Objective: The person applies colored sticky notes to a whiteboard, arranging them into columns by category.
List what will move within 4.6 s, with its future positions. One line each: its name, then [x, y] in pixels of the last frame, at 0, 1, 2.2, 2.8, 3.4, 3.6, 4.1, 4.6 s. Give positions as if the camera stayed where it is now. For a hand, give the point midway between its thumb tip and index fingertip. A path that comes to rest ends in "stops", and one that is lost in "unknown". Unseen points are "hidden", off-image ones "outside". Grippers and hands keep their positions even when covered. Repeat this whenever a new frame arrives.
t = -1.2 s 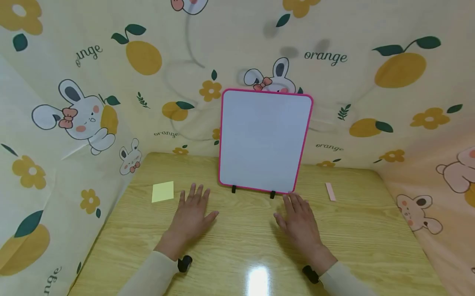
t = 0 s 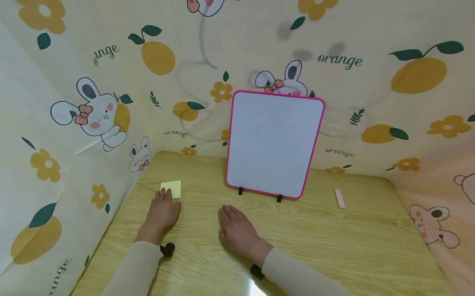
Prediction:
yellow sticky note pad: [171, 190] [198, 197] [249, 212] stops
left hand: [178, 195] [204, 206] [249, 222] [251, 226] [251, 229] [251, 228] [252, 233] [254, 239]
right hand: [226, 219] [242, 215] [264, 219] [265, 226] [267, 221] [267, 222] [270, 220] [258, 222]

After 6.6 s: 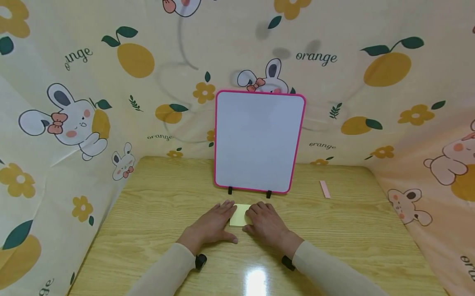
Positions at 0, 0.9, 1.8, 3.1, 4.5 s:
yellow sticky note: hidden [239, 212] [238, 210] [239, 208] [239, 200]
left hand: [241, 222] [241, 222] [239, 220] [242, 234] [242, 234]
right hand: [250, 222] [252, 219] [254, 214] [253, 210] [253, 198]

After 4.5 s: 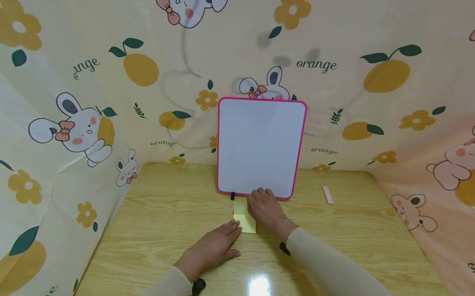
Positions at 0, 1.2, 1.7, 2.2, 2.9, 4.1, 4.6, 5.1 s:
yellow sticky note: [241, 206] [242, 205] [242, 203] [245, 194] [247, 146] [244, 131] [243, 135] [241, 135]
right hand: [256, 203] [256, 199] [256, 196] [258, 192] [262, 152] [255, 138] [249, 143] [245, 141]

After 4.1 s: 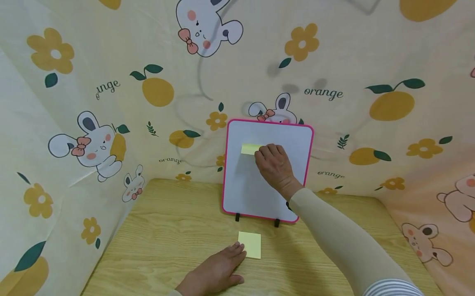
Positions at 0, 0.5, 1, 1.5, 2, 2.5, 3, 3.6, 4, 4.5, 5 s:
right hand: [263, 157] [257, 161] [253, 159] [258, 161] unknown

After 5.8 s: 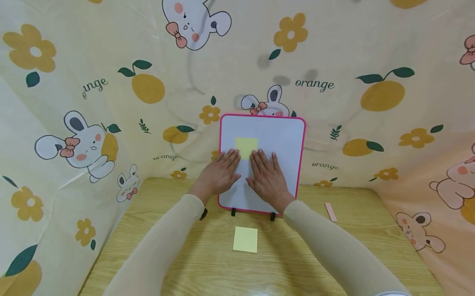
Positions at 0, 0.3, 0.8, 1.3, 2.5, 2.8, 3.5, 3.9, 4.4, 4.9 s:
right hand: [254, 168] [255, 170] [255, 177] [257, 204] [257, 248] [256, 248] [257, 245] stops

